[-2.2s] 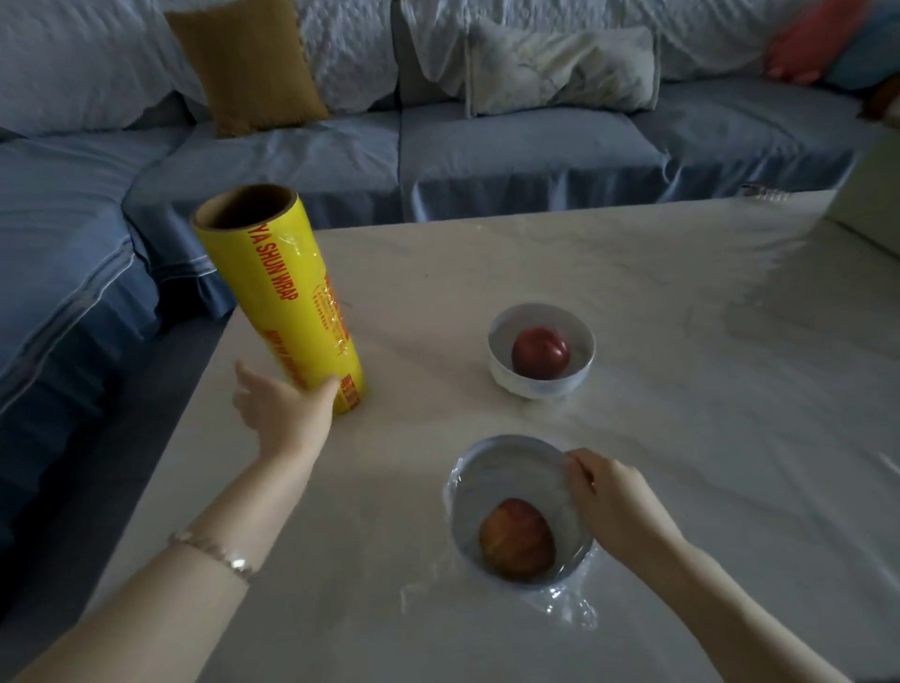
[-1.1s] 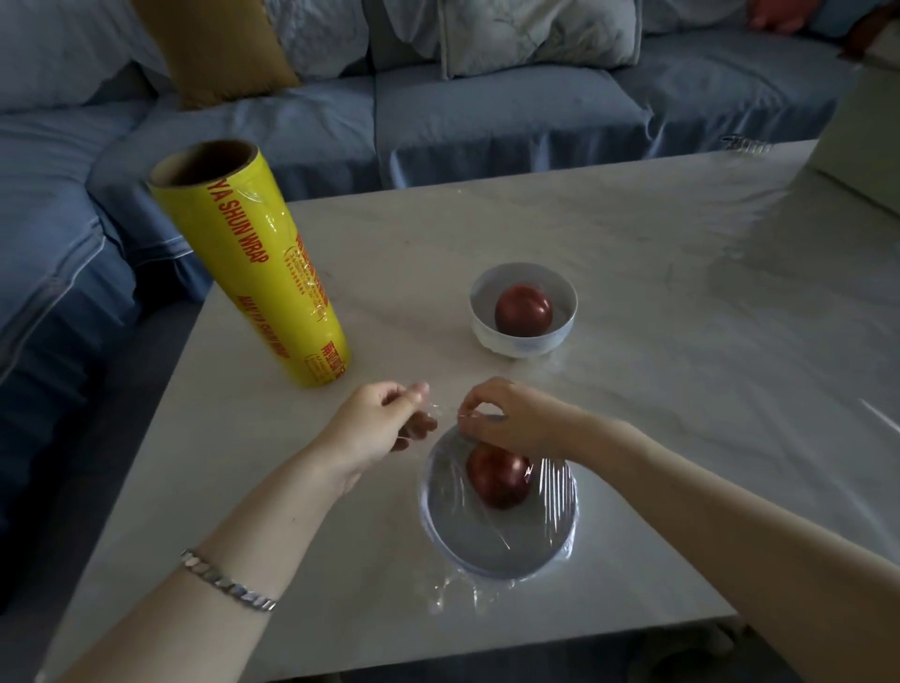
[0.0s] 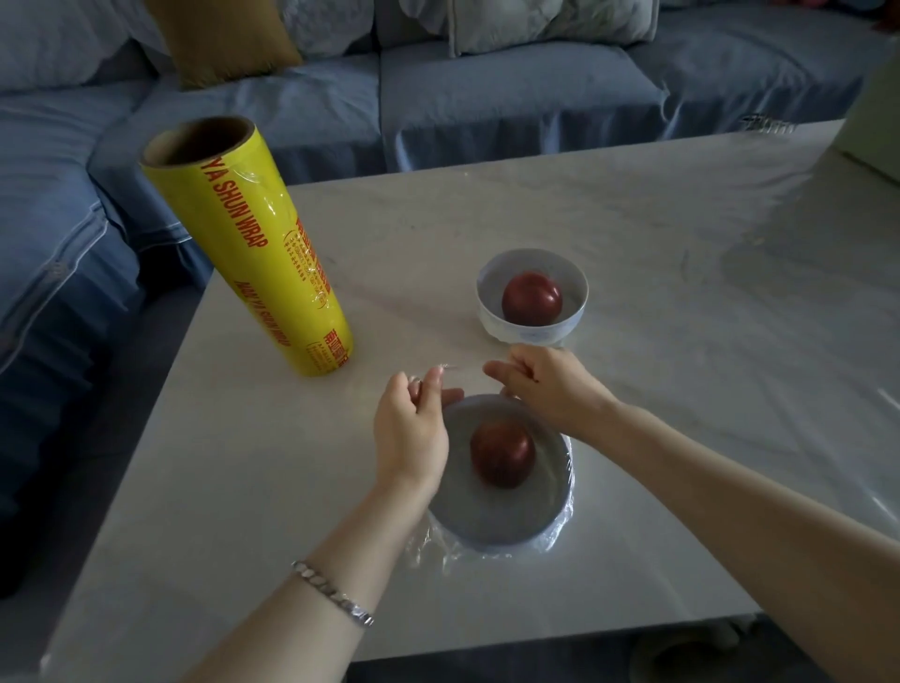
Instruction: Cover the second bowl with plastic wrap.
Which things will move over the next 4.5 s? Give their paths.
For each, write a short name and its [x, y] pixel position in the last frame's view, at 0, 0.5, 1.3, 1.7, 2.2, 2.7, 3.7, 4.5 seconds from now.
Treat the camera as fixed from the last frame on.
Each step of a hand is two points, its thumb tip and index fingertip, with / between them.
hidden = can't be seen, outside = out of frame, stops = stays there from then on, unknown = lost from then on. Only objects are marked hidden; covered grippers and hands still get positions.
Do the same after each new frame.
white bowl with a red-yellow nectarine: [499, 473] [499, 472] [497, 473] [503, 471] [505, 467] [503, 468] [496, 462] [466, 456]
sheet of clear plastic wrap: [498, 470] [496, 463] [497, 473] [510, 464] [513, 459] [511, 466] [510, 465] [479, 460]
left hand: [435, 364]/[428, 399] [423, 352]/[424, 380] [412, 401]/[405, 394] [557, 538]/[472, 375] [557, 533]/[479, 377] [556, 533]/[486, 378] [555, 532]/[521, 375] [474, 521]/[453, 367]
right hand: [484, 360]/[525, 383] [490, 341]/[524, 376] [522, 353]/[531, 411] [543, 398]/[545, 413] [539, 367]/[546, 381] [518, 410]/[528, 418] [573, 384]/[570, 403] [569, 436]/[567, 460]

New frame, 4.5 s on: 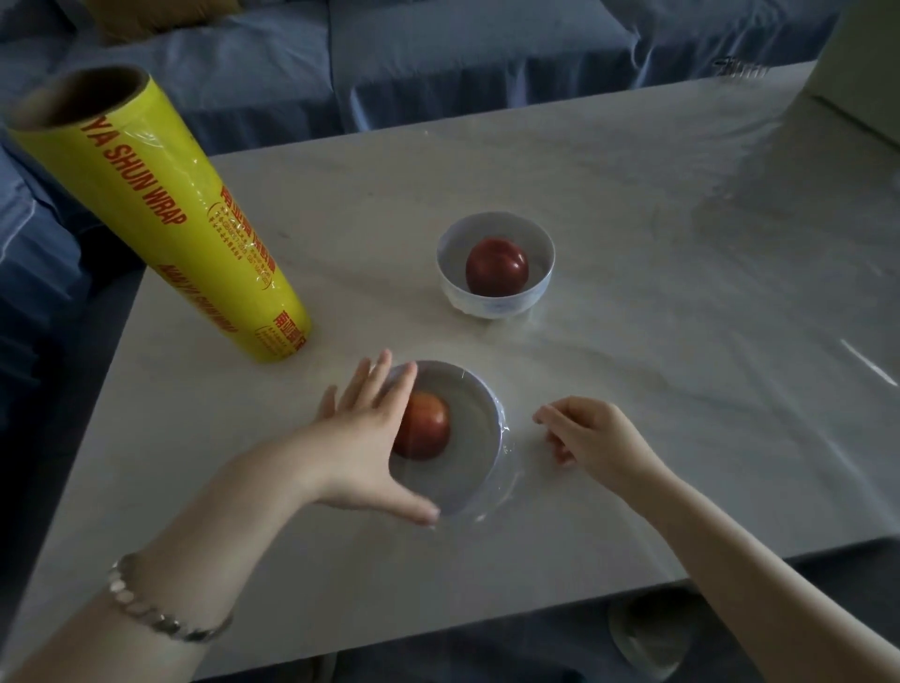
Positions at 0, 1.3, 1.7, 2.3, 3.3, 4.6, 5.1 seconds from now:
white bowl with a red-yellow nectarine: [432, 438] [440, 444] [442, 440] [442, 440] [414, 424] stops
sheet of clear plastic wrap: [444, 442] [451, 447] [451, 445] [450, 442] [426, 419] stops
left hand: [439, 507]/[411, 346] [477, 519]/[459, 353] [480, 519]/[457, 352] [482, 515]/[416, 350] [482, 469]/[397, 338] stops
right hand: [538, 410]/[536, 435] [480, 379]/[485, 393] [490, 364]/[494, 387] [492, 363]/[485, 402] [472, 320]/[471, 340] [459, 373]/[474, 392] [481, 373]/[482, 389]

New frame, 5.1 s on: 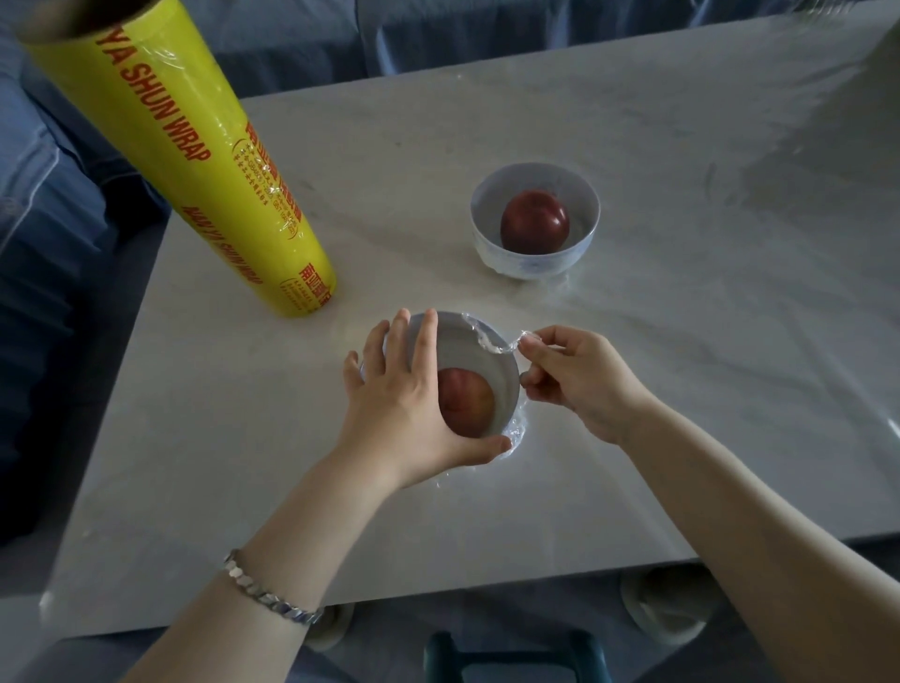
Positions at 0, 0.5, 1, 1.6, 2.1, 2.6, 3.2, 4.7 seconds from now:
white bowl with a red-yellow nectarine: [447, 386] [448, 390] [445, 384] [446, 368] [447, 360] [466, 384] [465, 391] [467, 441]
sheet of clear plastic wrap: [456, 387] [456, 392] [455, 385] [455, 371] [459, 360] [470, 388] [465, 395] [470, 449]
left hand: [510, 439]/[426, 299] [507, 462]/[437, 292] [512, 449]/[438, 284] [462, 446]/[461, 275] [526, 400]/[407, 281] [493, 461]/[440, 291] [456, 293]/[430, 352] [417, 368]/[424, 346]
right hand: [516, 335]/[517, 352] [569, 320]/[549, 333] [521, 305]/[522, 327] [523, 361]/[526, 381] [482, 314]/[500, 344] [527, 330]/[517, 366] [550, 320]/[542, 342] [466, 322]/[475, 352]

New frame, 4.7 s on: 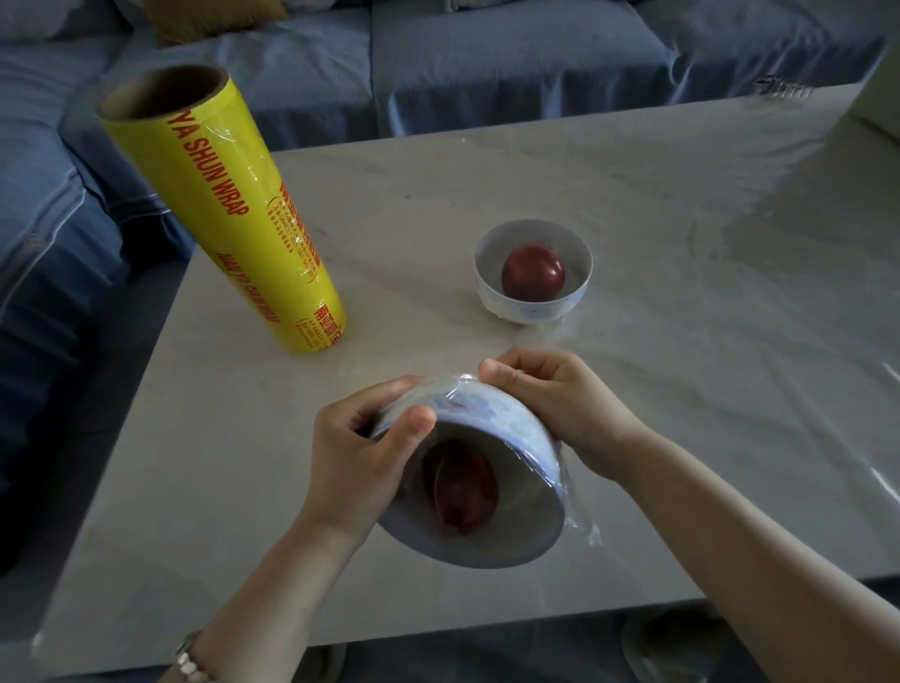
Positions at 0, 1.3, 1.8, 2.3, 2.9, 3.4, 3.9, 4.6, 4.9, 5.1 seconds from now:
white bowl with a red-yellow nectarine: [472, 475] [468, 462] [480, 512] [487, 520] [496, 547] [497, 535] [491, 531] [477, 512] [492, 502] [494, 513]
sheet of clear plastic wrap: [475, 482] [470, 461] [483, 512] [491, 514] [500, 541] [498, 544] [494, 534] [480, 516] [493, 502] [497, 514]
left hand: [429, 404]/[434, 385] [388, 359]/[414, 397] [479, 380]/[466, 440] [488, 414]/[487, 429] [508, 441]/[512, 445] [518, 480]/[495, 430] [479, 444]/[474, 422] [438, 412]/[439, 388] [445, 389]/[472, 405] [477, 388]/[482, 437]
right hand: [473, 363]/[480, 391] [534, 404]/[516, 443] [513, 419]/[499, 415] [511, 396]/[512, 420] [498, 375]/[507, 403] [467, 410]/[477, 429] [537, 369]/[540, 383] [518, 386]/[482, 438] [541, 413]/[518, 455] [542, 424]/[509, 438]

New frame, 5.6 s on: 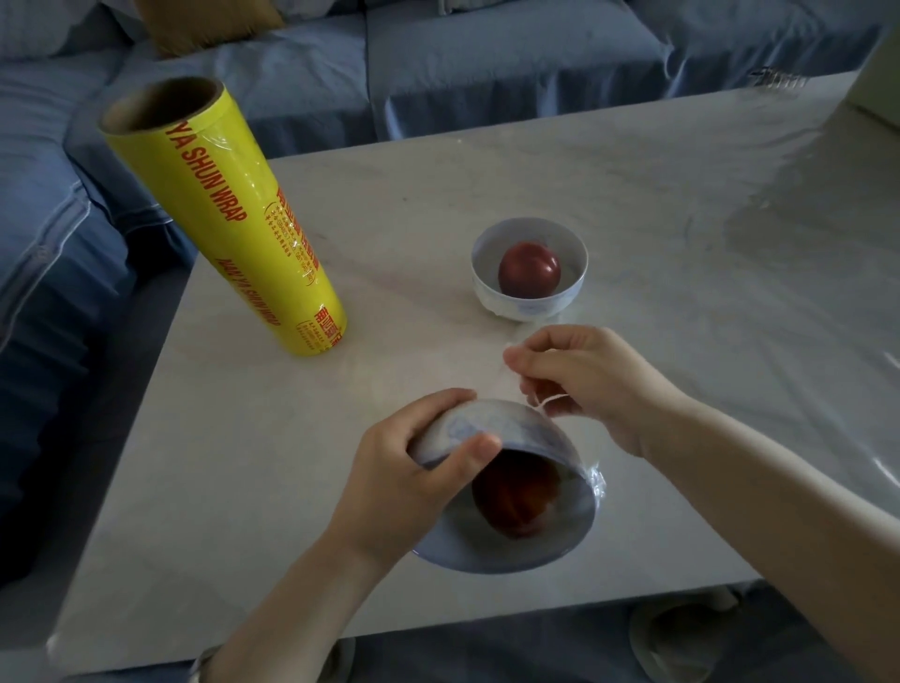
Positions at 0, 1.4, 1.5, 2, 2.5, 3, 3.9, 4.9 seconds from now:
white bowl with a red-yellow nectarine: [503, 487] [503, 492] [504, 491] [496, 490] [503, 506] [491, 484] [511, 498] [507, 509]
sheet of clear plastic wrap: [508, 497] [503, 492] [504, 492] [500, 494] [507, 508] [494, 484] [512, 494] [509, 514]
left hand: [494, 435]/[483, 391] [476, 373]/[498, 408] [489, 380]/[498, 405] [514, 427]/[483, 394] [499, 434]/[494, 406] [444, 391]/[466, 400] [461, 392]/[493, 414] [507, 424]/[495, 406]
right hand: [497, 355]/[511, 370] [522, 427]/[502, 423] [509, 408]/[497, 404] [473, 393]/[498, 411] [500, 405]/[517, 422] [505, 341]/[471, 378] [536, 416]/[507, 412] [494, 390]/[450, 414]

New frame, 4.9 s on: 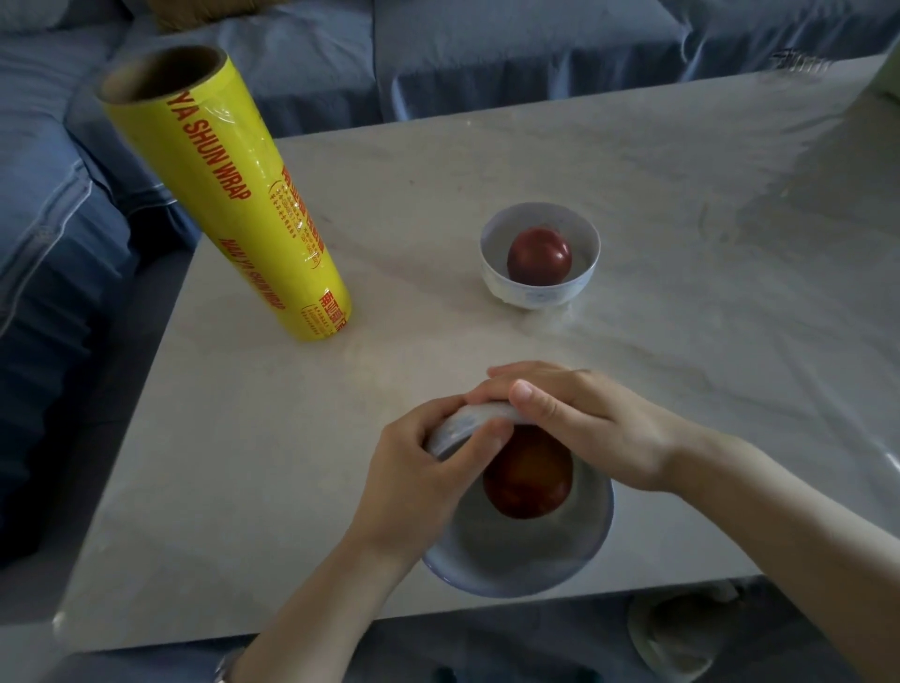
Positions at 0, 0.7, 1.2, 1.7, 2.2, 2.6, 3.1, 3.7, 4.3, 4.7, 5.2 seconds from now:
white bowl with a red-yellow nectarine: [516, 500] [513, 509] [521, 517] [509, 510] [501, 482] [502, 472] [511, 478] [509, 500] [528, 516] [524, 505] [524, 508]
sheet of clear plastic wrap: [517, 506] [515, 515] [523, 522] [510, 520] [501, 489] [502, 476] [511, 478] [510, 504] [531, 524] stops
left hand: [518, 414]/[505, 395] [495, 440]/[497, 397] [506, 417]/[501, 397] [468, 435]/[480, 402] [456, 403]/[476, 383] [442, 393]/[454, 383] [480, 355]/[516, 392] [480, 409]/[495, 400] [519, 444]/[527, 409] [516, 436]/[514, 398] [502, 448]/[511, 409]
right hand: [506, 378]/[458, 403] [517, 390]/[530, 411] [503, 359]/[518, 373] [474, 384]/[501, 432] [497, 428]/[468, 378] [528, 449]/[491, 389] [564, 414]/[520, 394] [531, 397]/[530, 417] [516, 383]/[578, 427] [508, 363]/[524, 398] [483, 391]/[508, 421]

